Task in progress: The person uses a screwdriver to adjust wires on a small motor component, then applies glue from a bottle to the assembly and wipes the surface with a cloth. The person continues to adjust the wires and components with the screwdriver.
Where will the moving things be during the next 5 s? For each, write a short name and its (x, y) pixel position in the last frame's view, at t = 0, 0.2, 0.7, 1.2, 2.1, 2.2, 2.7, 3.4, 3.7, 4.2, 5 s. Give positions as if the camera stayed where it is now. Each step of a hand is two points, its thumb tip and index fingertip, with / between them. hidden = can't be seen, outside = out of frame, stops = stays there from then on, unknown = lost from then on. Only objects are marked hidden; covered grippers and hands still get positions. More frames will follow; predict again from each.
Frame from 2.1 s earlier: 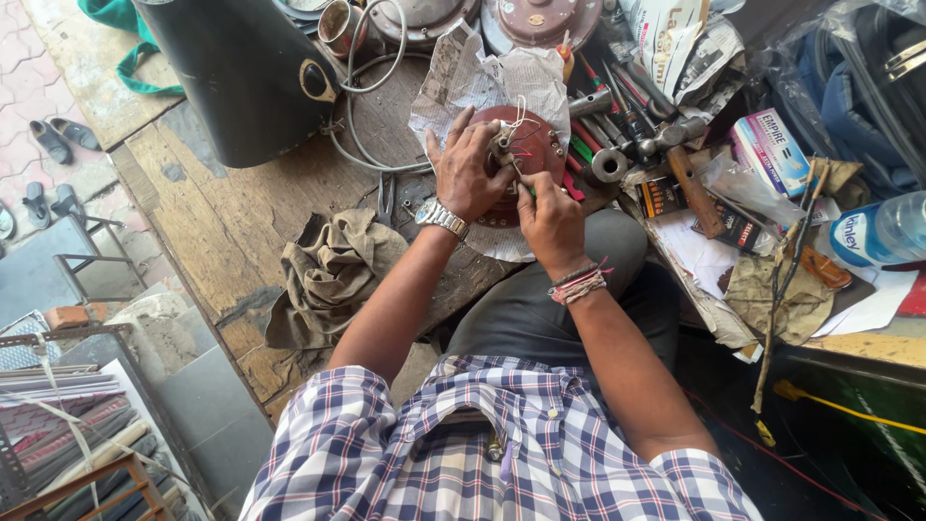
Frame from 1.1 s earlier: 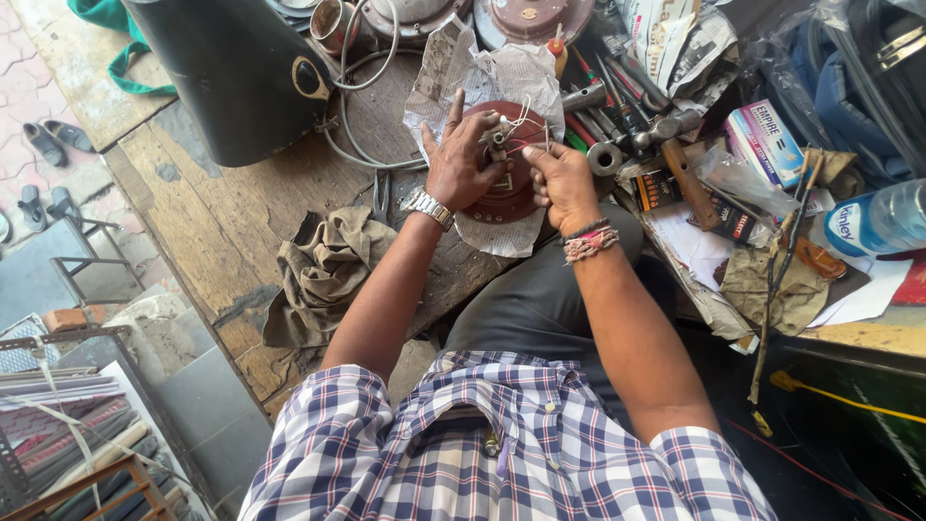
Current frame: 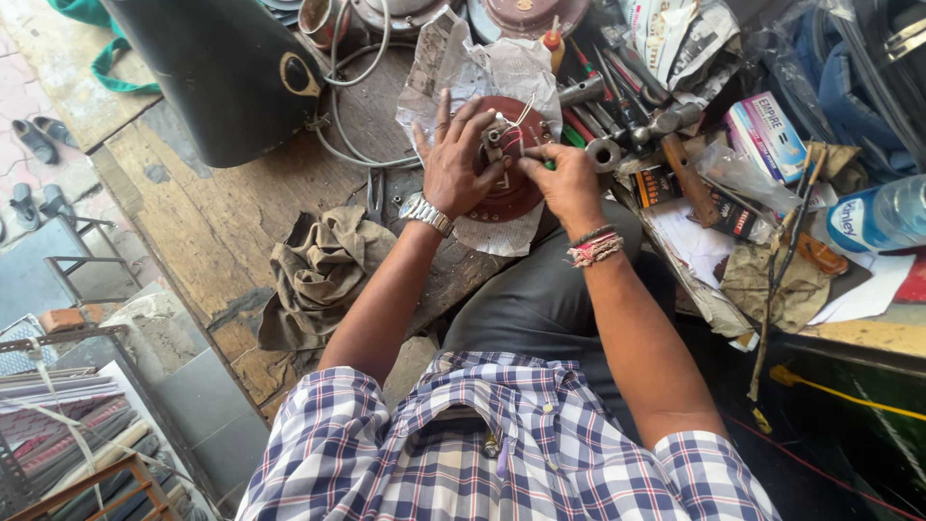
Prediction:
green-handled screwdriver: (548, 162) (539, 156) (538, 150) (546, 147) (551, 150) (549, 150) (549, 149) (565, 131) (560, 145) (556, 132) (564, 152)
left hand: (503, 167)/(490, 115) (504, 178)/(481, 146) (506, 190)/(512, 178) (474, 125)/(481, 108) (491, 123)/(489, 110) (484, 120)/(482, 108) (477, 119)/(480, 109) (482, 125)/(482, 113) (483, 125)/(481, 118) (487, 123)/(484, 107) (516, 110)/(512, 108)
right hand: (521, 162)/(524, 153) (511, 161)/(510, 157) (514, 160)/(517, 161) (518, 155)/(521, 152) (519, 155)/(524, 150) (518, 153)/(523, 150) (519, 150)/(522, 148) (536, 133)/(542, 126) (532, 153)/(532, 145) (533, 124)/(540, 123) (540, 142)/(551, 139)

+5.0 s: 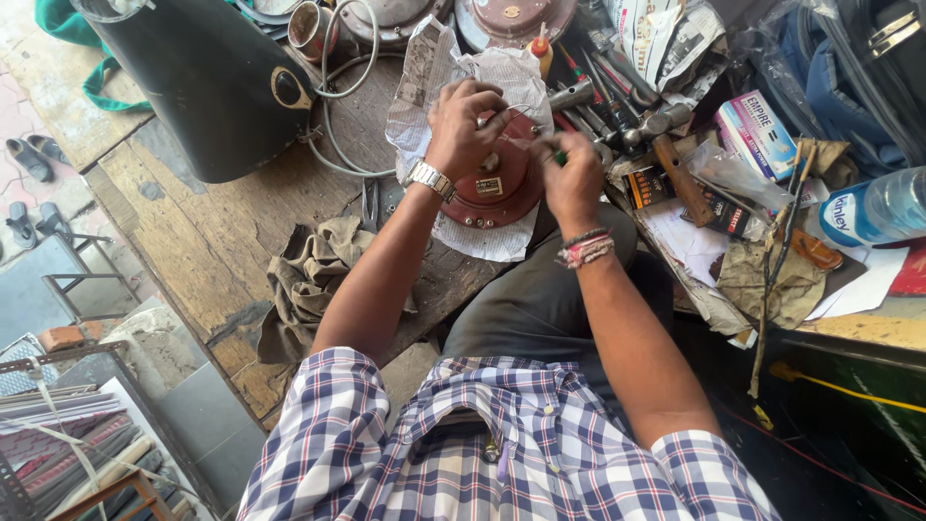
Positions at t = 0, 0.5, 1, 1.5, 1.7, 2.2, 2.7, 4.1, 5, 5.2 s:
green-handled screwdriver: (557, 155) (553, 114) (556, 154) (533, 182) (530, 182) (530, 171) (541, 166) (531, 150) (528, 148) (541, 159)
left hand: (508, 115)/(504, 113) (512, 137)/(508, 97) (509, 172)/(511, 128) (496, 174)/(478, 145) (515, 212)/(498, 194) (495, 199)/(494, 184) (470, 181)/(472, 120) (470, 173)/(468, 126) stops
right hand: (533, 145)/(544, 142) (537, 120)/(541, 110) (533, 159)/(538, 157) (510, 185)/(508, 190) (509, 185)/(508, 192) (503, 179)/(502, 182) (512, 166)/(513, 160) (500, 151)/(506, 144) (495, 149)/(503, 142) (519, 155)/(523, 139)

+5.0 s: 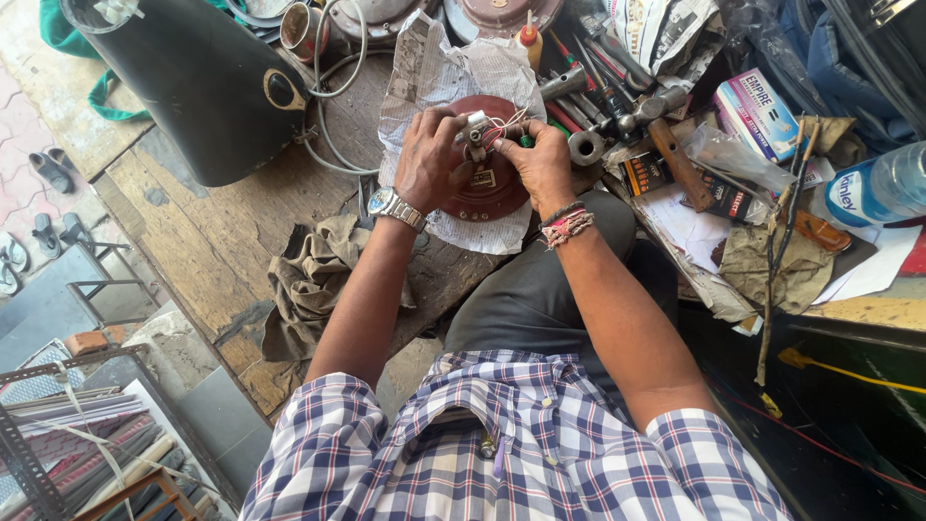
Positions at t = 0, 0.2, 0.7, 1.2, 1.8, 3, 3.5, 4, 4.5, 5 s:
green-handled screwdriver: (525, 139) (539, 150) (523, 193) (534, 176) (530, 173) (524, 182) (507, 172) (507, 172) (506, 174) (517, 178)
left hand: (470, 164)/(463, 119) (474, 166)/(460, 120) (484, 158)/(457, 119) (486, 159)/(457, 124) (485, 156)/(456, 123) (482, 158)/(459, 119) (481, 156)/(460, 120) stops
right hand: (492, 142)/(500, 135) (516, 147)/(521, 131) (509, 188)/(516, 171) (517, 172)/(528, 162) (529, 168)/(540, 143) (513, 182)/(522, 164) (510, 180)/(505, 168) (510, 182)/(504, 171) (511, 169)/(501, 164) (506, 175)/(515, 155)

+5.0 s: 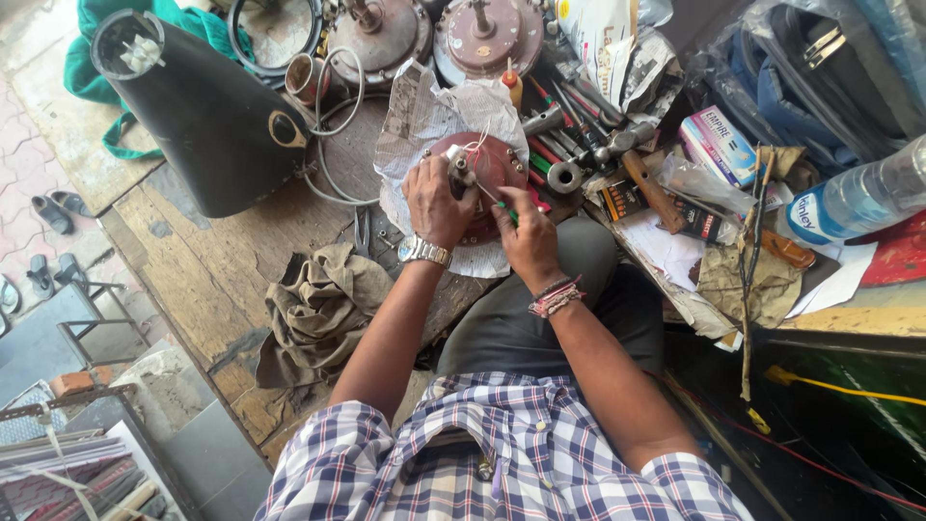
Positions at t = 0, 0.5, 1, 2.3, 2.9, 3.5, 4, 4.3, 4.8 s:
round maroon fan motor with capacitor and wires: (475, 185) (475, 185) (474, 185) (474, 187) (477, 186) (500, 191) (500, 208) stops
green-handled screwdriver: (505, 208) (492, 201) (488, 193) (524, 207) (525, 212) (568, 190) (535, 173) (529, 171) (526, 169)
left hand: (472, 183)/(450, 156) (472, 190)/(454, 159) (473, 187)/(455, 158) (484, 184)/(454, 154) (476, 162)/(457, 146) (468, 130)/(480, 151) (484, 139)/(487, 161) stops
right hand: (494, 205)/(502, 187) (495, 199)/(483, 198) (499, 214)/(491, 188) (517, 212)/(524, 192) (520, 212)/(514, 210) (552, 186)/(560, 169) (523, 173)/(533, 165) (517, 170)/(527, 163) (514, 169)/(525, 163)

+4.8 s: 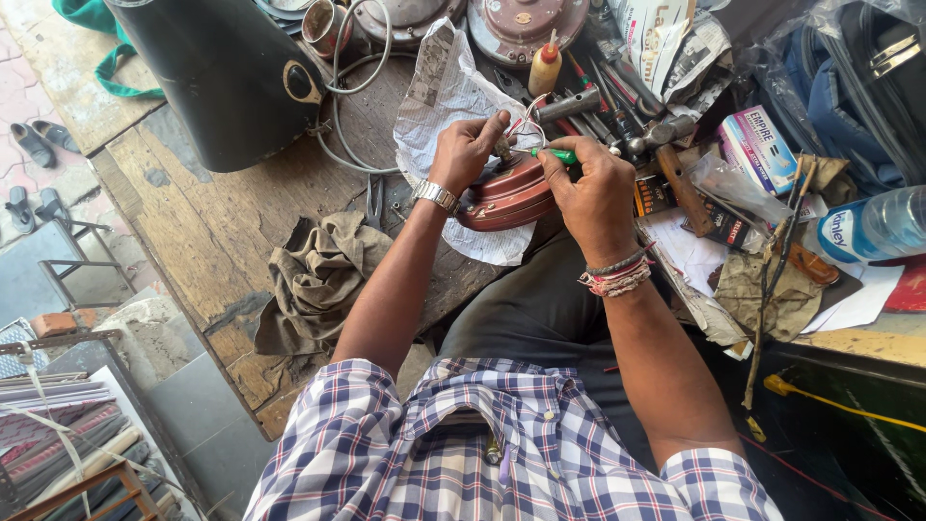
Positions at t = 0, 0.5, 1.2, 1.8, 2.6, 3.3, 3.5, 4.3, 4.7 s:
green-handled screwdriver: (554, 153) (528, 141) (513, 145) (518, 146) (549, 148) (528, 149) (522, 145) stops
right hand: (542, 151)/(554, 146) (523, 148)/(549, 139) (527, 155)/(517, 147) (523, 147)/(536, 110) (533, 148)/(542, 136) (521, 156)/(525, 140) (516, 148)/(526, 134) (508, 160)/(506, 121) (515, 150)/(527, 137)

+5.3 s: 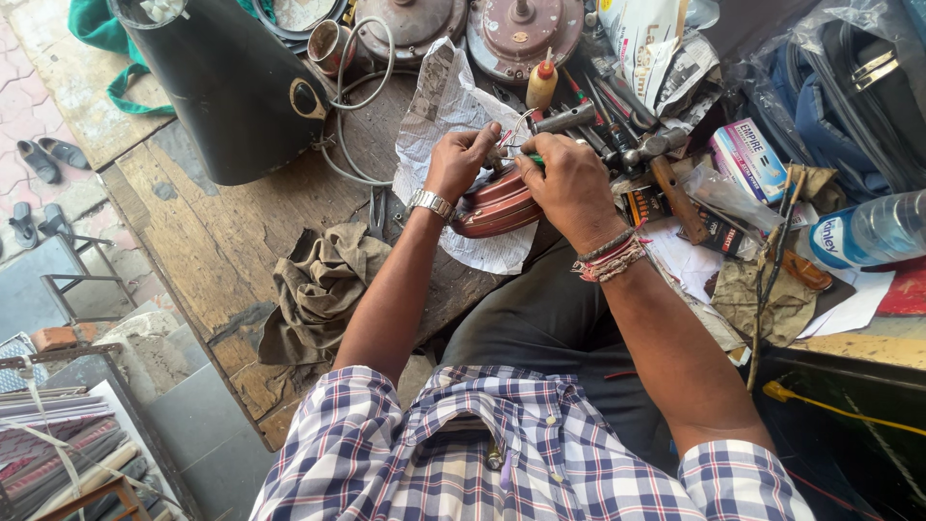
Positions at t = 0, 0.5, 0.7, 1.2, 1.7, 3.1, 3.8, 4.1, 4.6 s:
green-handled screwdriver: (531, 159) (526, 158) (511, 155) (507, 151) hidden (535, 155) (506, 148) (508, 146) (537, 143)
right hand: (518, 158)/(528, 147) (515, 162)/(525, 149) (509, 157)/(528, 153) (500, 163)/(516, 121) (515, 151)/(514, 126) (520, 155)/(534, 149) (505, 152)/(524, 154) (525, 159)/(530, 143) (554, 159)/(556, 129)

